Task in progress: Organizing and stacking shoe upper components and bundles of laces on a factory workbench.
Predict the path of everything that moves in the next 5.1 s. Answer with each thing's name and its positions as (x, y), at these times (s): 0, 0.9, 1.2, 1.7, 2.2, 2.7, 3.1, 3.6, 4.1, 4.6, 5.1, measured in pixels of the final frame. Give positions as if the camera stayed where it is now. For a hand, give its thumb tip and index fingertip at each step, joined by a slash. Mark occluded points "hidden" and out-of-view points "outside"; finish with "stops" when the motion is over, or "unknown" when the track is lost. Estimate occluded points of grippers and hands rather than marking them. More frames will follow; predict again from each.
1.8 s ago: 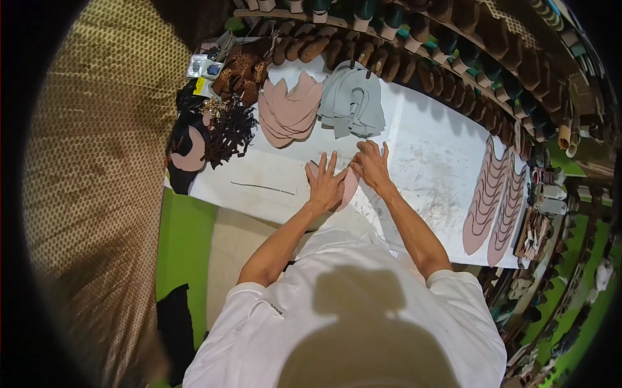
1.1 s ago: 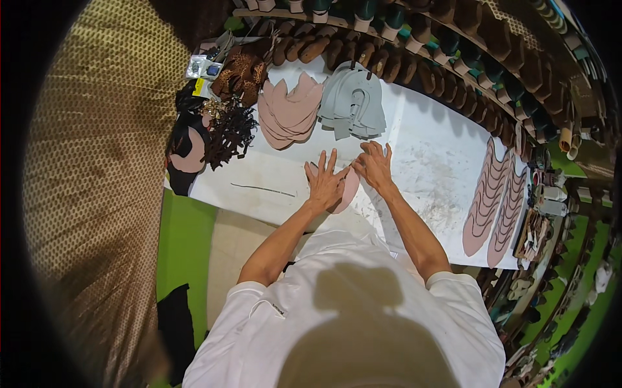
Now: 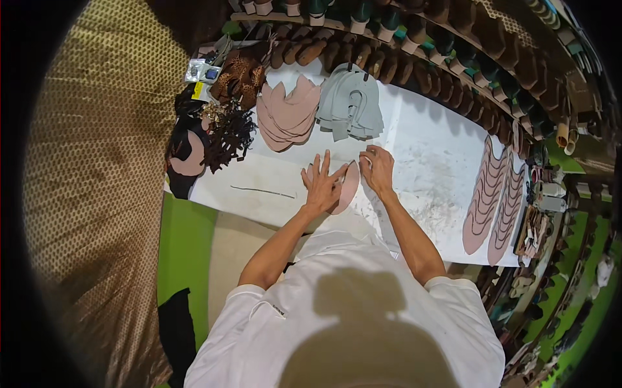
pink U-shaped shoe upper: (346, 197) (329, 200) (327, 200) (332, 197) (332, 195) (366, 220) (404, 259) (448, 266) (458, 247) (459, 247) (465, 249)
left hand: (337, 186)/(345, 170) (318, 197)/(322, 181) (317, 189)/(317, 169) (314, 190)/(302, 174) (307, 180)/(303, 180) (339, 211)/(334, 207) (383, 249)/(379, 245) (435, 246)/(431, 242) (443, 224)/(437, 222) (445, 222)/(439, 220) (450, 231)/(449, 220)
right hand: (360, 161)/(361, 159) (341, 199)/(335, 187) (333, 200)/(328, 188) (356, 186)/(365, 177) (355, 181)/(357, 180) (391, 207)/(393, 203) (428, 250)/(428, 246) (468, 258)/(469, 256) (476, 237)/(474, 235) (473, 235)/(471, 234) (469, 241)/(475, 234)

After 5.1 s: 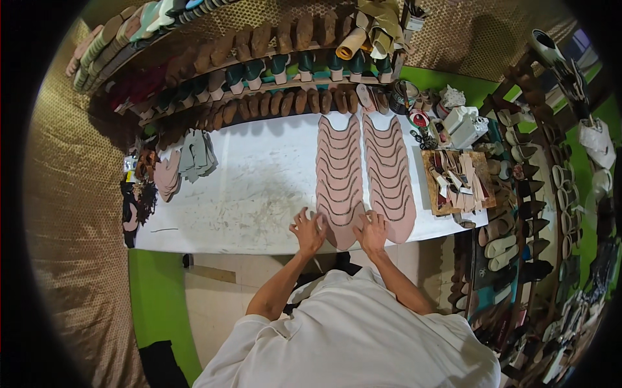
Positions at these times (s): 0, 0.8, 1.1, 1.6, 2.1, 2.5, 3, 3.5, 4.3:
pink U-shaped shoe upper: (167, 175) (167, 175) (167, 175) (167, 175) (170, 175) (171, 175) (172, 174) (148, 141) (197, 229)
left hand: (325, 225)/(318, 214) (262, 246)/(247, 231) (216, 255)/(203, 242) (188, 236)/(181, 224) (180, 209)/(178, 200) (180, 206)/(180, 200) (181, 201)/(179, 190) (184, 198)/(181, 185) (164, 238)/(163, 229)
right hand: (355, 227)/(362, 217) (277, 231)/(279, 223) (228, 238)/(229, 232) (184, 203)/(185, 200) (178, 187)/(179, 185) (177, 189)/(179, 184) (174, 178)/(177, 177) (151, 143)/(155, 140) (204, 239)/(206, 235)

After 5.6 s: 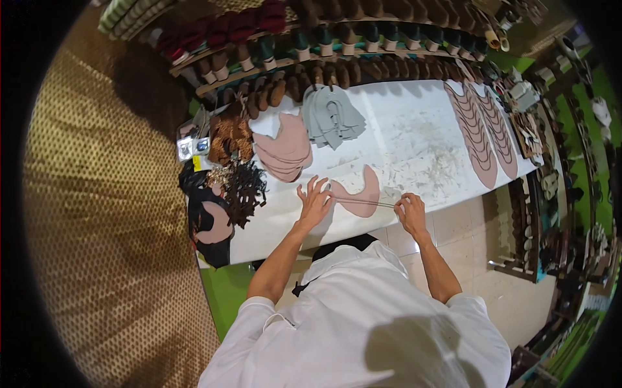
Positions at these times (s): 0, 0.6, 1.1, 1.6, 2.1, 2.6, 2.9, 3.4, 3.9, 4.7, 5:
left hand: (331, 201)/(331, 198) (338, 201)/(339, 197) (332, 197)/(330, 188) (334, 197)/(332, 187) (336, 197)/(332, 187) (334, 198)/(333, 183) (335, 197)/(332, 183) (336, 198)/(333, 183) (334, 198)/(336, 184) stops
right hand: (396, 207)/(398, 205) (391, 199)/(393, 196) (345, 198)/(344, 194) (338, 185)/(339, 182) (337, 183)/(338, 182) (341, 186)/(342, 184) (350, 190)/(350, 188) (351, 188)/(352, 187) (349, 192)/(351, 191) stops

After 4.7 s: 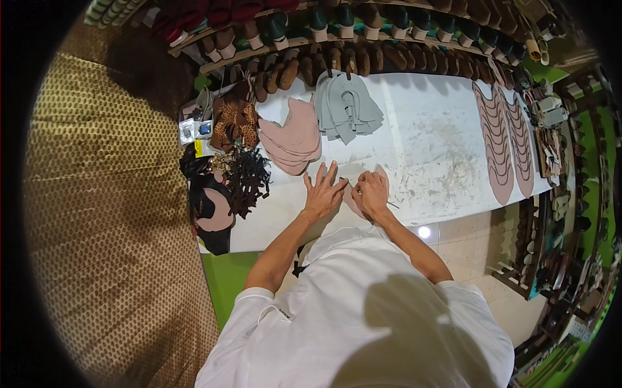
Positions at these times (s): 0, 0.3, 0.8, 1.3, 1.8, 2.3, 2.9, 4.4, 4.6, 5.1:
left hand: (341, 192)/(347, 181) (342, 195)/(348, 182) (345, 196)/(349, 184) (345, 195)/(351, 185) (344, 199)/(352, 188) (346, 200)/(352, 188) (345, 202)/(352, 188) (346, 204)/(356, 194) (347, 206)/(357, 196) (350, 207)/(360, 195)
right hand: (355, 191)/(358, 190) (356, 190)/(358, 190) (359, 189)/(361, 189) (355, 192)/(356, 192) (354, 193)/(357, 192) (367, 200)/(367, 194) stops

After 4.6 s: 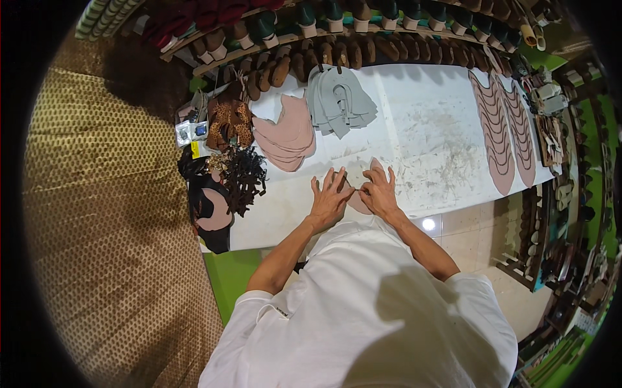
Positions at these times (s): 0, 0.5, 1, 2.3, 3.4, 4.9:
pink U-shaped shoe upper: (358, 202) (362, 202) (364, 201) (367, 199) (369, 198) (372, 196)
left hand: (344, 200)/(353, 191) (347, 202)/(356, 189) (352, 203)/(356, 189) (353, 204)/(358, 191) (360, 201)/(363, 188) (364, 201)/(367, 187)
right hand: (362, 194)/(364, 192) (363, 191)/(364, 189) (371, 198)/(375, 192) (374, 185)/(374, 183) (372, 182)/(371, 180) (375, 175)/(375, 173)

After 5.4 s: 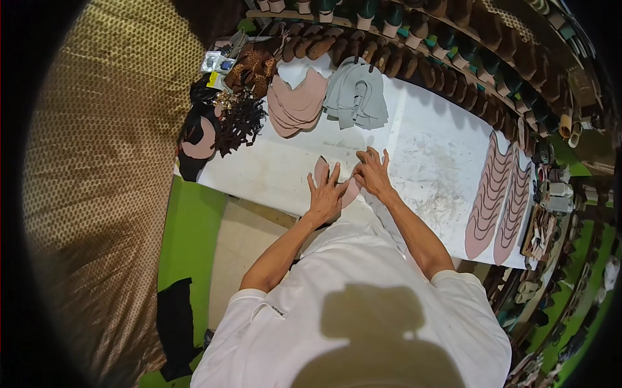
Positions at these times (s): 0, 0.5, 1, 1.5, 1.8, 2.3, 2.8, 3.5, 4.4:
left hand: (337, 197)/(347, 184) (339, 196)/(349, 184) (341, 193)/(350, 182) (341, 195)/(351, 182) (341, 196)/(352, 178) (340, 196)/(353, 177) (340, 196)/(354, 173) (343, 190)/(355, 170) (346, 187)/(356, 170)
right hand: (359, 177)/(357, 175) (357, 175)/(356, 174) (358, 176)/(359, 175) (358, 172)/(359, 171) (358, 172)/(359, 171) (359, 169)/(360, 167) (361, 169)/(362, 168) (361, 166)/(363, 165) (362, 163)/(367, 164)

